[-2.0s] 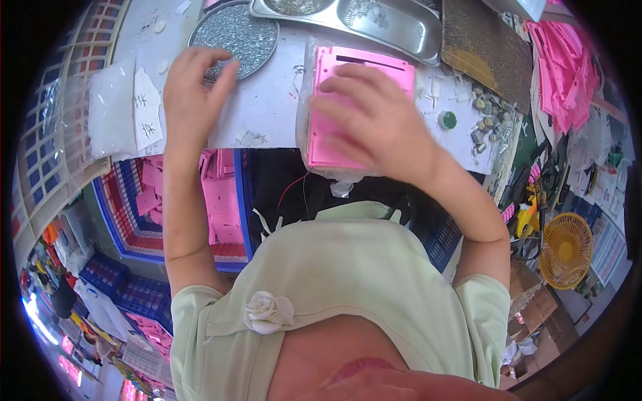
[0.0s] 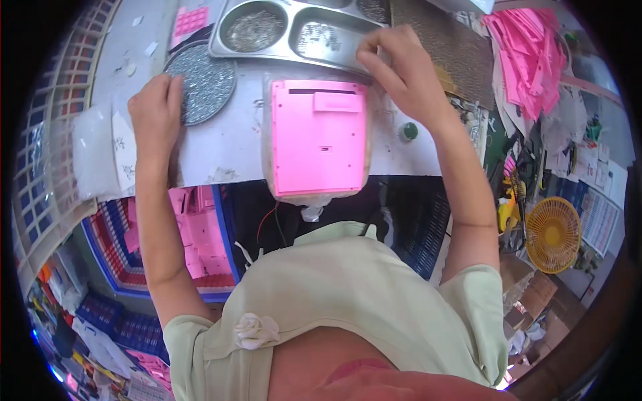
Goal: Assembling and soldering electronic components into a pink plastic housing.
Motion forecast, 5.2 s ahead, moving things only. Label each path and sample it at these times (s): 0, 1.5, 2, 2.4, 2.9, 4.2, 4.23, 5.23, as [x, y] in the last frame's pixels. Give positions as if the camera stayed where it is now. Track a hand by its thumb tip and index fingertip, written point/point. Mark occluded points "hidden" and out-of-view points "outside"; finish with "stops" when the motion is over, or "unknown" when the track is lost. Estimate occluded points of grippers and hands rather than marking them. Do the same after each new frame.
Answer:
gray electric screwdriver: hidden hidden hidden hidden hidden outside [392, 2] [453, 50]
left hand: [183, 78]/[173, 90] [190, 87]/[183, 85] [179, 82]/[172, 88] [257, 144]/[257, 137] [337, 169]/[338, 164] [193, 93]/[185, 99] [195, 92]/[186, 99] [288, 103]/[271, 105]
right hand: [353, 56]/[351, 47] [279, 56]/[284, 52] [197, 72]/[202, 64] [345, 119]/[348, 112] [364, 137]/[367, 125] [277, 6]/outside [274, 25]/outside [392, 60]/outside

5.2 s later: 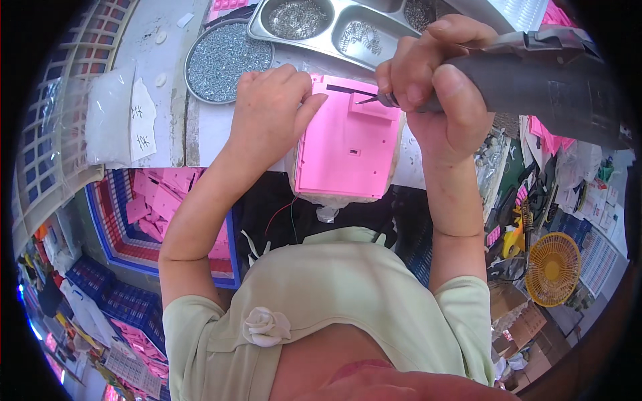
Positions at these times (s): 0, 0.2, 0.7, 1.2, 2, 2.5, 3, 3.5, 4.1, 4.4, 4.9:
gray electric screwdriver: [512, 88] [512, 92] [532, 164] [541, 217] [518, 214] [485, 245] [479, 253] [490, 251] [496, 199] [513, 176] [505, 113]
left hand: [322, 100]/[304, 98] [321, 104]/[300, 101] [364, 155]/[352, 141] [355, 167]/[360, 163] [226, 61]/[220, 61] [268, 91]/[260, 89] [351, 164]/[342, 162] [349, 160]/[340, 156] [347, 167]/[344, 161] stops
right hand: [453, 83]/[435, 14] [463, 90]/[446, 19] [496, 180]/[493, 109] [497, 225]/[504, 132] [470, 213]/[481, 161] [427, 239]/[439, 201] [411, 238]/[424, 213] [410, 235]/[426, 213] [406, 174]/[422, 157] [431, 156]/[442, 135] [431, 94]/[438, 87]

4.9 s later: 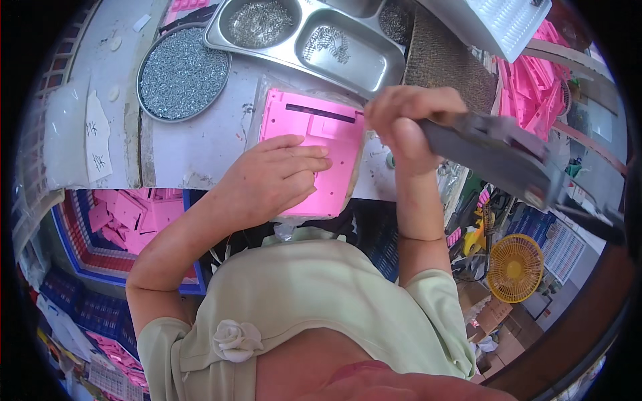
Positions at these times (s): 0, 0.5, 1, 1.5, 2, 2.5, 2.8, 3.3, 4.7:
gray electric screwdriver: [481, 152] [508, 197] [426, 234] [450, 86] [392, 65] [400, 109] [395, 281] [388, 292] [336, 362]
left hand: [307, 189]/[302, 183] [303, 186]/[309, 177] [275, 170]/[276, 158] [265, 164]/[245, 158] [291, 191]/[274, 192] [292, 193]/[279, 190] [277, 180]/[271, 175] [242, 157]/[239, 137] [264, 208]/[252, 201]
right hand: [402, 125]/[411, 117] [473, 231]/[507, 151] [350, 266]/[348, 196] [338, 66]/[338, 21] [265, 70]/[275, 61] [255, 116]/[267, 86] [344, 308]/[319, 236] [307, 285]/[302, 228] [301, 352]/[278, 299]

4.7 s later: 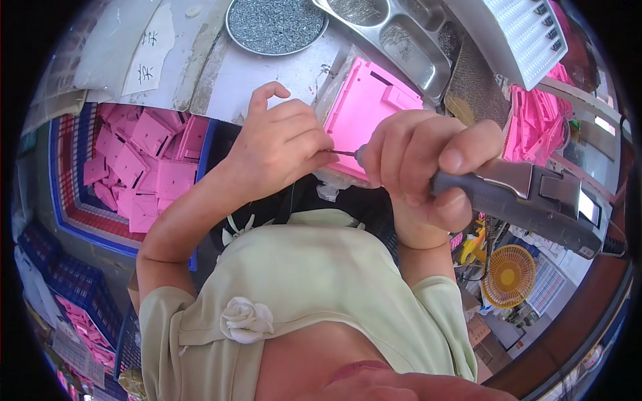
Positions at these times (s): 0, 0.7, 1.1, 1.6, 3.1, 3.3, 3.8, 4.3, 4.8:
closed pink plastic housing: [368, 120] [368, 120] [368, 120] [368, 120] [368, 120] [364, 126] [133, 195] hidden hidden
gray electric screwdriver: [507, 203] [442, 208] [480, 172] [515, 179] [485, 213] [525, 228] [540, 191] [547, 116] [534, 86]
left hand: [325, 159]/[322, 145] [305, 153]/[332, 140] [300, 147]/[335, 133] [363, 146]/[387, 135] [369, 149]/[388, 137] [378, 109]/[393, 84] [133, 209]/[140, 206] unknown
right hand: [454, 228]/[451, 162] [338, 194]/[356, 168] [374, 175]/[386, 139] [464, 139]/[482, 129] [430, 180]/[442, 170] [485, 203]/[497, 179] [516, 176]/[523, 148] [518, 100]/[530, 82] [503, 71]/[511, 57]

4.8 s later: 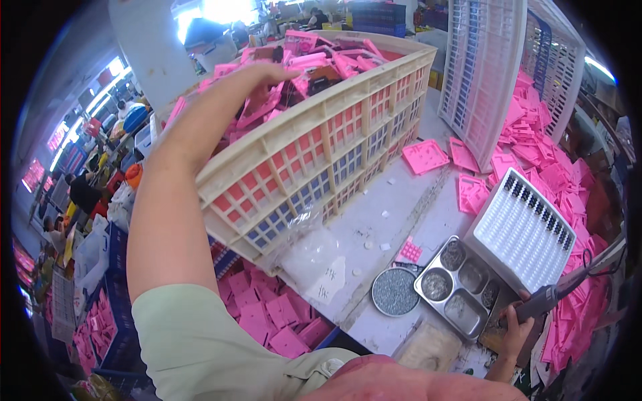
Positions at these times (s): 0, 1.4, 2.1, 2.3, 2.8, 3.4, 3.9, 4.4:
gray electric screwdriver: [534, 305] [539, 320] [551, 326] [558, 338] [564, 331] hidden hidden [531, 312]
open pink housing with circuit board: hidden [292, 56] [397, 164] [432, 214] [403, 254] [435, 355] [442, 356] [429, 355]
open pink housing with circuit board: hidden hidden hidden [431, 228] [402, 247] [398, 266] stops
open pink housing with circuit board: hidden hidden hidden [402, 183] [356, 222] [362, 223] stops
left hand: [303, 73]/[275, 81] [278, 68]/[266, 47] [472, 169]/[527, 89] [393, 238]/[412, 209] [386, 273]/[384, 234] [398, 341]/[418, 340] [404, 354]/[437, 351] [395, 377]/[406, 373]
right hand: [510, 308]/[520, 292] [517, 318]/[528, 305] [529, 328]/[537, 315] [536, 339]/[544, 326] [541, 338]/[556, 321] [470, 312]/[428, 318] [445, 358]/[444, 349] [447, 367]/[452, 360]

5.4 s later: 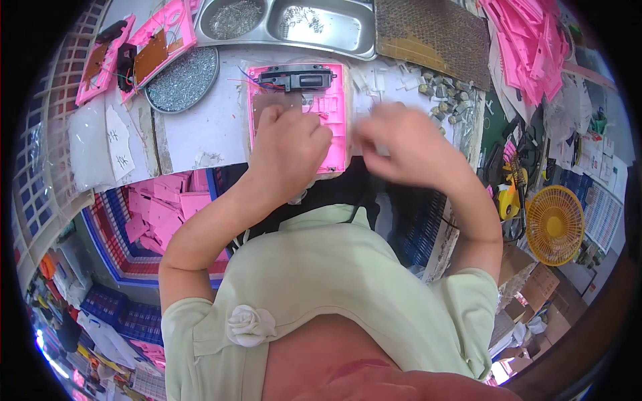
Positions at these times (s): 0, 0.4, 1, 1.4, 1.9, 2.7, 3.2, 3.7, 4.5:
small white plastic latch: hidden hidden hidden hidden hidden hidden hidden [412, 100] [346, 136]
left hand: [323, 148]/[320, 138] [270, 184]/[274, 180] [263, 193]/[261, 182] [265, 186]/[261, 177] [259, 193]/[255, 184] [264, 182]/[262, 173] [263, 186]/[259, 177] [298, 20]/[298, 14] [290, 103]/[292, 101]
right hand: [368, 150]/[365, 138] [303, 182]/[291, 159] [275, 186]/[275, 170] outside unknown

